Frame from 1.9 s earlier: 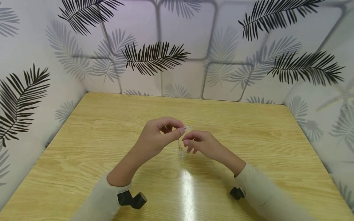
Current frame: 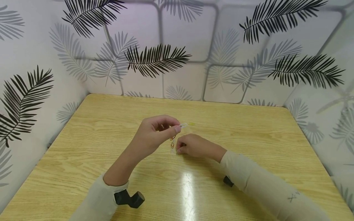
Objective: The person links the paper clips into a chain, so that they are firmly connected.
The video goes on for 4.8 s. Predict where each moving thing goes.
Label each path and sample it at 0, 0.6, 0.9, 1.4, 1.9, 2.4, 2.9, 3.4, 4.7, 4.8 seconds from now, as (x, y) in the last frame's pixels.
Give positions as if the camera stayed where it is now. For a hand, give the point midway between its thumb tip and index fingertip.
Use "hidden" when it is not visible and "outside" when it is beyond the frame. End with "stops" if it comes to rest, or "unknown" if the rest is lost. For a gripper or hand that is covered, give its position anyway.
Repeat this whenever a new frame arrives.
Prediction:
paper clip chain: (172, 144) (173, 144) (176, 144) (176, 144) (176, 144) (177, 146) (180, 151) stops
white paper clip: (183, 125) (183, 125) (184, 126) (187, 128) (187, 129) (187, 129) (190, 132) (192, 135) stops
white paper clip: (176, 151) (188, 140) (191, 140) (194, 140) (195, 137) (195, 141) (196, 140) (197, 136) (204, 135) (200, 135)
left hand: (180, 127) (181, 127) (182, 128) (184, 130) (185, 130) (185, 130) (188, 133) (189, 135) stops
right hand: (179, 148) (187, 135) (190, 135) (194, 136) (192, 135) (194, 140) (197, 141) (200, 139) (204, 136) (202, 136)

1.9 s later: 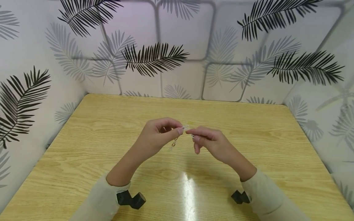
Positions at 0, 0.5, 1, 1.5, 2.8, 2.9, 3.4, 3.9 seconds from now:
paper clip chain: (174, 144) (175, 146) (178, 151) (179, 151) (182, 152) (180, 150) (181, 152) (179, 153)
white paper clip: (185, 128) (185, 128) (188, 131) (190, 134) stops
white paper clip: (193, 136) (194, 140) (194, 139) (195, 135) (202, 134) (198, 134) stops
left hand: (183, 129) (183, 129) (186, 132) (187, 134) stops
right hand: (190, 134) (192, 139) (195, 140) (199, 138) (202, 135) (200, 135) stops

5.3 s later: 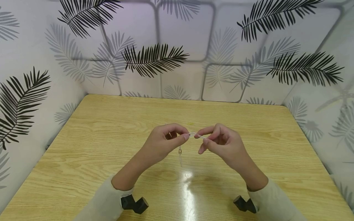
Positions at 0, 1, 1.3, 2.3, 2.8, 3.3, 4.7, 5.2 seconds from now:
paper clip chain: (180, 151) (181, 153) (180, 150) (182, 154) (182, 154) (181, 152) (183, 155) (194, 146)
right hand: (206, 140) (200, 132) (203, 130) (201, 132) (198, 135) (197, 137) (202, 134) (200, 134)

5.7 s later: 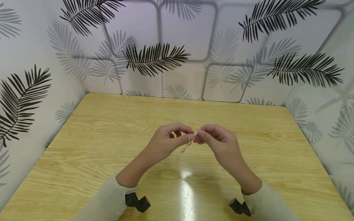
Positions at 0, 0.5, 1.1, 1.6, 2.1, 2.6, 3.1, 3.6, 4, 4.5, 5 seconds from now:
paper clip chain: (189, 144) (190, 149) (180, 144) (165, 140) (162, 139) (162, 140) (164, 141) (164, 140) (163, 141) (171, 145) (172, 153)
white paper clip: (196, 133) (193, 135) (183, 128) (168, 124) (167, 123) (167, 123) (167, 123) (167, 124) (169, 126) (174, 129) (180, 135)
red paper clip: hidden hidden hidden (171, 137) (171, 137) (171, 138) (171, 137) (171, 132) (176, 132) (184, 131) (188, 139)
left hand: (193, 134) (193, 135) (183, 129) (169, 126) (166, 125) (166, 125) (166, 125) (166, 125) (169, 127) (174, 130) (180, 136)
right hand: (198, 132) (195, 134) (192, 133) (179, 130) (173, 133) (174, 135) (175, 135) (175, 132) (179, 130) (188, 130) (191, 135)

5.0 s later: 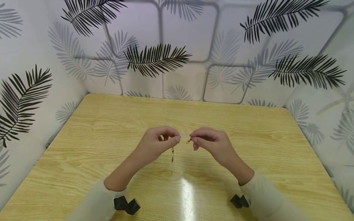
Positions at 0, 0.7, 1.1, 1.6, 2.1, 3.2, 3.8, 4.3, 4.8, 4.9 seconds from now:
paper clip chain: (173, 154) (175, 157) (174, 157) (174, 158) (174, 159) (175, 159) (189, 156) (184, 157) (176, 147) (173, 146)
white paper clip: (181, 136) (187, 141) (186, 142) (186, 143) (186, 145) (188, 147) (189, 146) hidden hidden hidden
red paper clip: (189, 141) (189, 143) (188, 144) (187, 143) (190, 144) (193, 142) (192, 140) (188, 141) (178, 128) (177, 127)
left hand: (181, 137) (185, 141) (184, 142) (184, 144) (185, 146) (186, 146) (187, 141) (187, 140) (177, 130) (176, 129)
right hand: (192, 136) (192, 140) (191, 141) (191, 142) (192, 143) (196, 138) (194, 138) (190, 138) (194, 128) (195, 126)

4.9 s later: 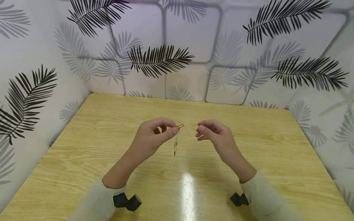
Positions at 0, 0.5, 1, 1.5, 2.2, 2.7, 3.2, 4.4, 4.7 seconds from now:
yellow paper clip: (194, 125) (194, 125) (194, 125) (193, 124) (194, 124) (196, 127) (195, 132) (199, 133) (200, 134)
right hand: (197, 126) (198, 122) (193, 123) (193, 124) (193, 122) (195, 126) (194, 130) (196, 129) (194, 133)

